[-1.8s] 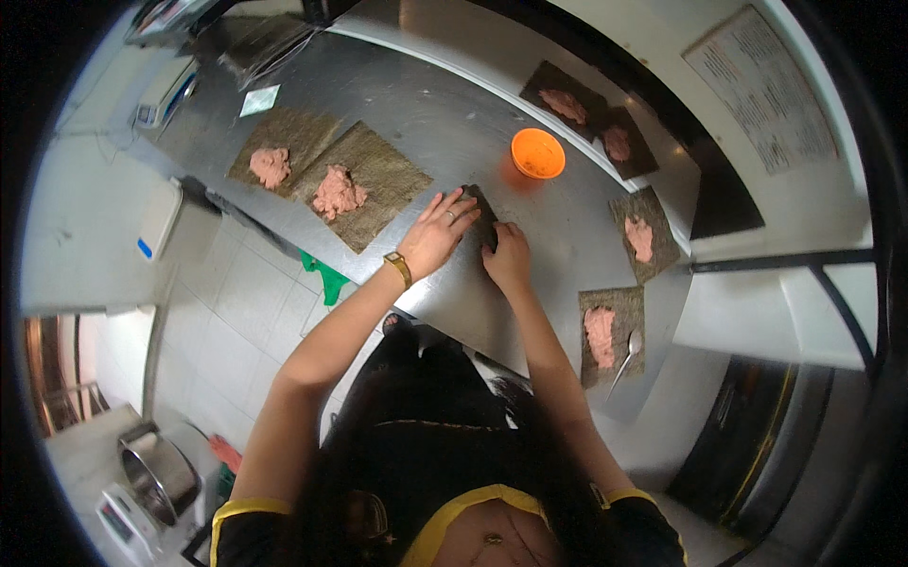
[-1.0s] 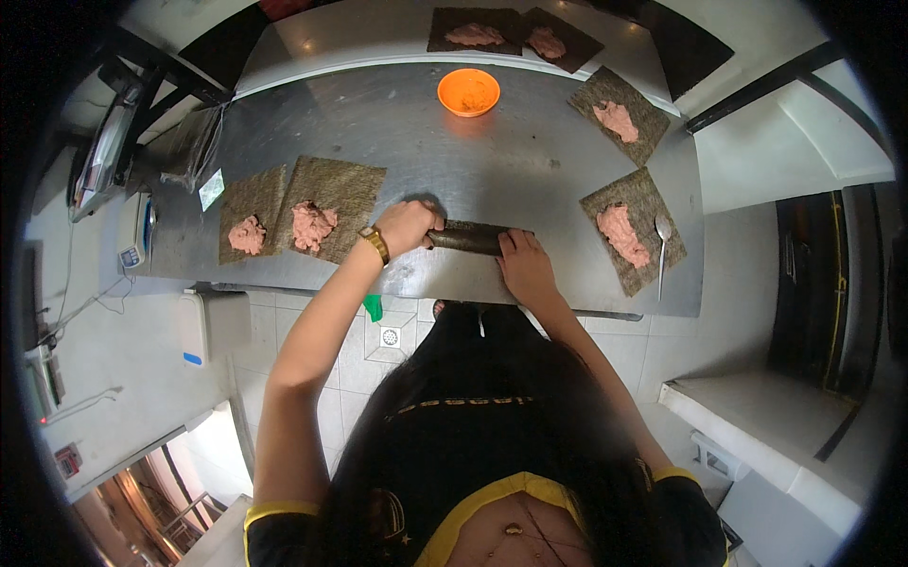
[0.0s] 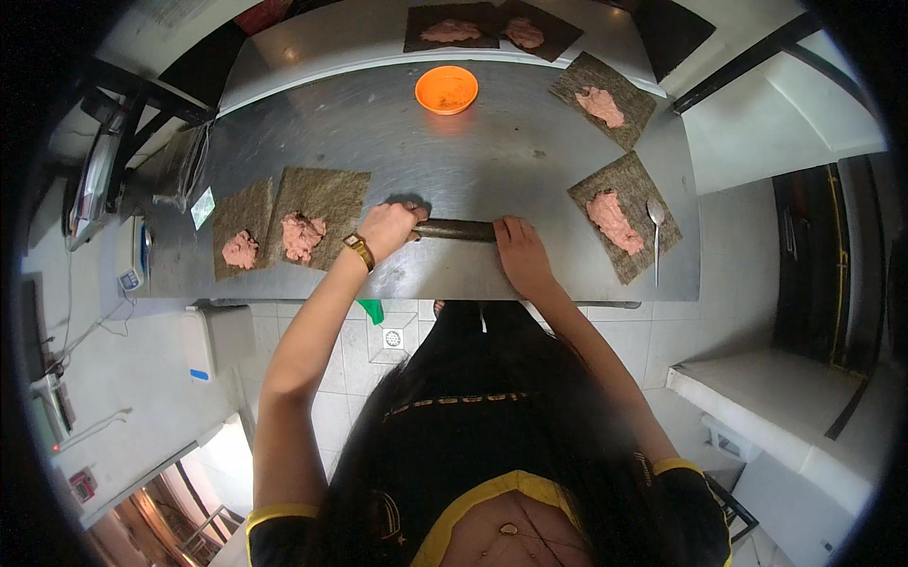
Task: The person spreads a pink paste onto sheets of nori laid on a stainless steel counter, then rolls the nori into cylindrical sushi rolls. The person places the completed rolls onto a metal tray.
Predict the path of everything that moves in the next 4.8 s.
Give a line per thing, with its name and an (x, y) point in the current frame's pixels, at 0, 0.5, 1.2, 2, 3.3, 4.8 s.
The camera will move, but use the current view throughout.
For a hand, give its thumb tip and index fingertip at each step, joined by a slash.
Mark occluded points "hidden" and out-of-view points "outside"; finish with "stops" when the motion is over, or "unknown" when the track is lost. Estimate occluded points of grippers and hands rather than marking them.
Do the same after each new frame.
rolled nori cylinder: (457, 230) (451, 227) (461, 225) (456, 227) (483, 220) (449, 227)
metal spoon: (657, 232) (657, 232) (655, 233) (575, 242) (377, 212) (365, 187)
left hand: (413, 237)/(416, 220) (422, 239)/(433, 209) (454, 241)/(468, 213) (504, 245)/(510, 224) (492, 237)/(490, 208) (420, 250)/(420, 217)
right hand: (501, 244)/(498, 222) (466, 244)/(458, 220) (656, 259)/(659, 253) (599, 255)/(591, 245) (383, 175)/(392, 178) (403, 157)/(388, 154)

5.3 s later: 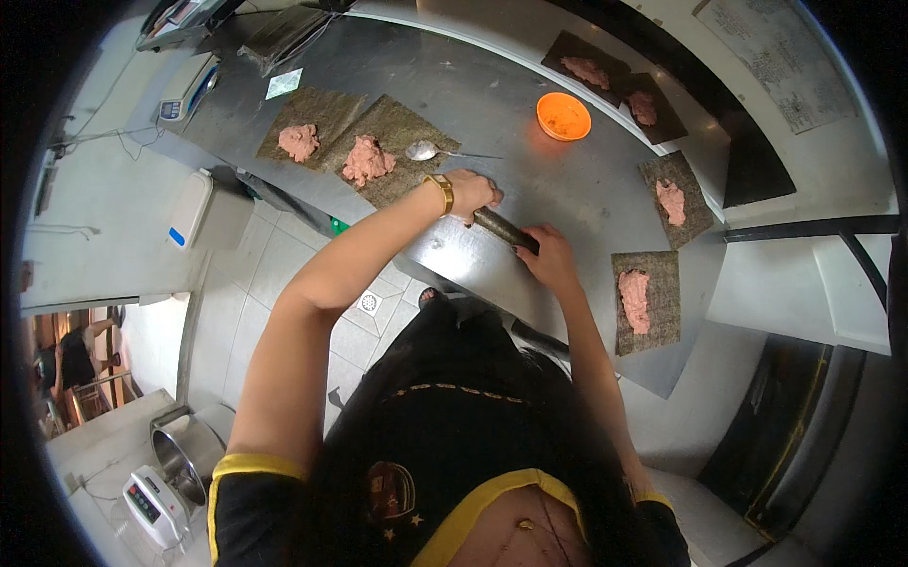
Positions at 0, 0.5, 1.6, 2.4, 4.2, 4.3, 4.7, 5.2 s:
rolled nori cylinder: (501, 227) (498, 229) (493, 292) (479, 302) outside outside outside outside
left hand: (466, 226)/(490, 205) (464, 223)/(484, 206) (437, 283)/(414, 288) (469, 321)/(464, 310) outside outside outside outside
right hand: (518, 248)/(523, 231) (515, 248)/(521, 221) (501, 301)/(480, 286) (504, 298)/(478, 286) outside outside outside outside

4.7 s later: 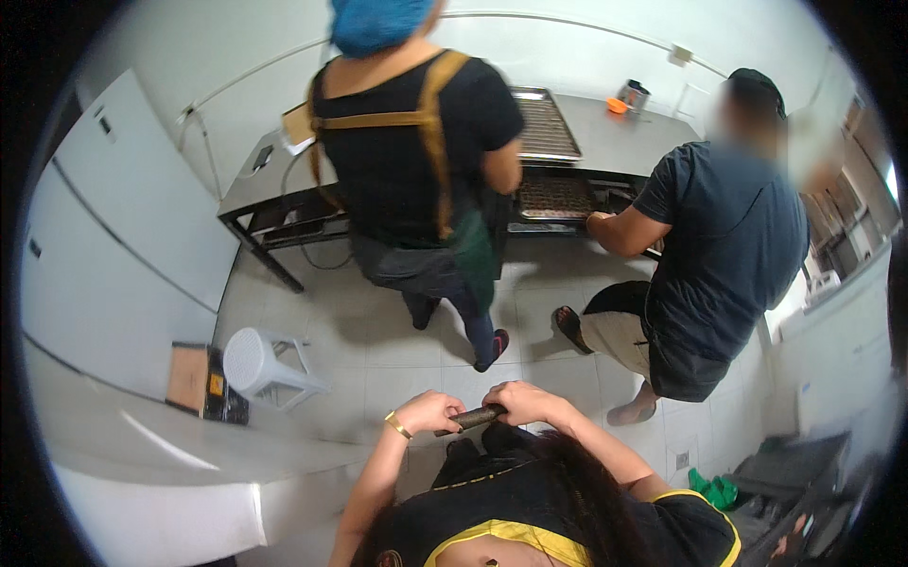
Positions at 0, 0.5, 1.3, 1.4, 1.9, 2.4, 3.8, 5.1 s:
rolled nori cylinder: (477, 417) (573, 366) (655, 259) (656, 255) (671, 223) (666, 198) (543, 95) (524, 108)
left hand: (456, 431)/(461, 417) (552, 373)/(558, 364) (642, 261)/(644, 256) (644, 257)/(646, 252) (662, 227)/(660, 225) (658, 199)/(656, 198) (534, 96)/(535, 95) (504, 103)/(511, 105)
right hand: (503, 418)/(488, 407) (597, 372)/(586, 359) (672, 265)/(666, 256) (674, 261)/(668, 252) (686, 226)/(678, 219) (680, 201)/(672, 194) (558, 94)/(551, 92) (535, 108)/(533, 108)

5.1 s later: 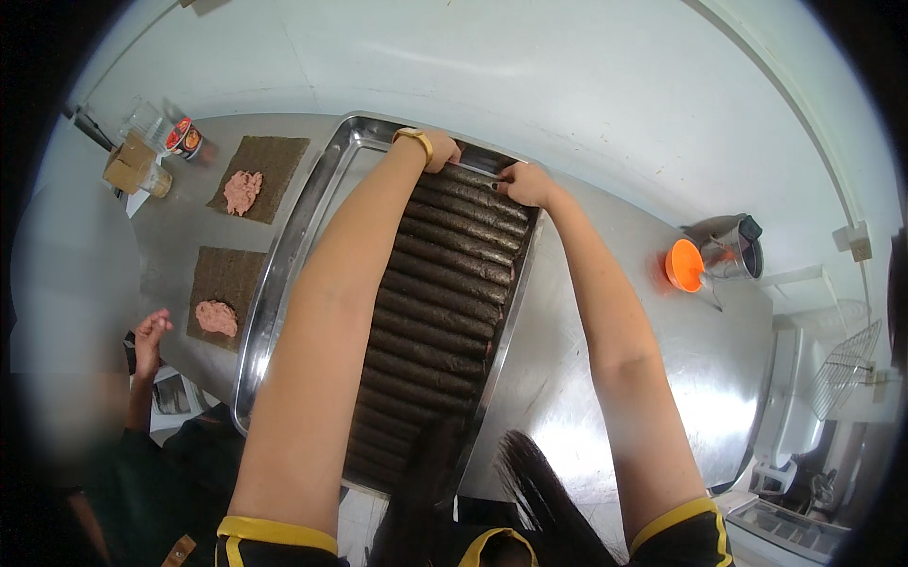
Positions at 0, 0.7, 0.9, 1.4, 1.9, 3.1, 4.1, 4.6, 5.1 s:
left hand: (427, 161)/(452, 161) (424, 164)/(448, 158) (421, 169)/(445, 156) (405, 164)/(432, 147) (522, 558)/(544, 531) outside outside outside outside
right hand: (497, 188)/(499, 180) (499, 182)/(513, 184) (501, 183)/(506, 167) (519, 247)/(507, 225) (525, 487)/(510, 483) outside outside stops

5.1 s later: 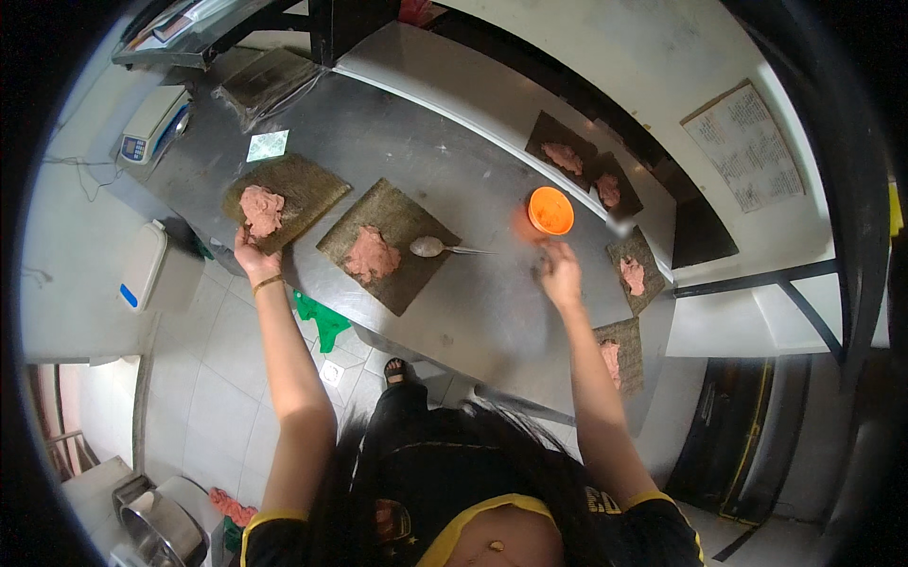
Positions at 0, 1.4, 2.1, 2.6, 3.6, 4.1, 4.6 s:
metal spoon: (447, 248) (625, 359) (559, 361) (579, 364) (545, 348) (553, 349) (565, 345)
nori sheet with pink paste: (284, 201) (584, 354) (562, 345) (564, 346) (569, 349) (564, 356) (567, 364)
left hand: (240, 227)/(251, 208) (488, 320)/(487, 316) (489, 313)/(481, 305) (488, 314)/(480, 300) (496, 331)/(488, 309) (487, 330)/(482, 307) (561, 403)/(558, 366)
right hand: (545, 263)/(544, 241) (616, 358)/(615, 349) (560, 351)/(550, 342) (582, 356)/(566, 342) (541, 357)/(542, 337) (559, 343)/(544, 332) (571, 336)/(554, 328)

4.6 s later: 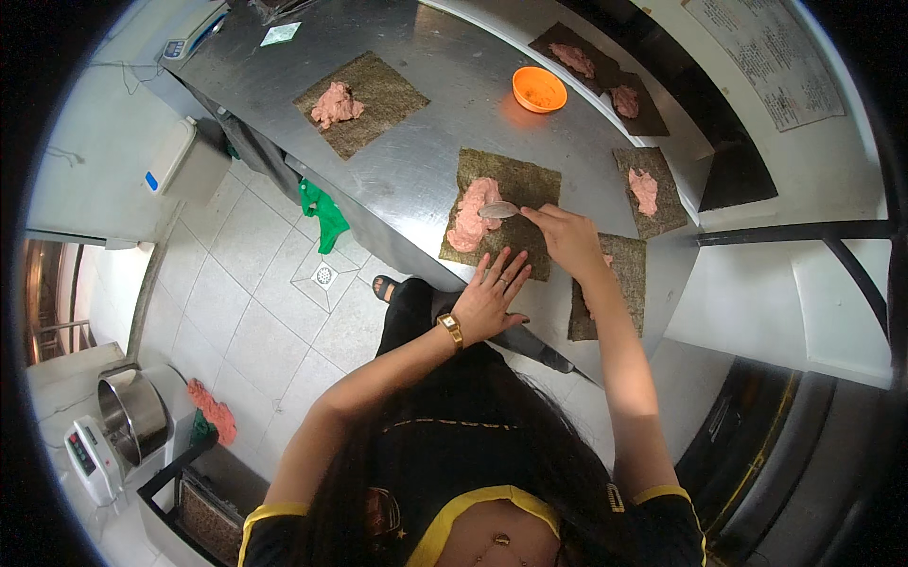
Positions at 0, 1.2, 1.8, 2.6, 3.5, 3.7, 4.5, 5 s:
metal spoon: (519, 211) (506, 205) (507, 171) (498, 211) (514, 160) (507, 178) (518, 168) (494, 256)
right hand: (545, 225)/(525, 211) (528, 220)/(509, 199) (525, 180)/(509, 169) (510, 234)/(506, 210) (528, 172)/(518, 165) (527, 185)/(512, 174) (540, 177)/(526, 171) (509, 271)/(505, 259)

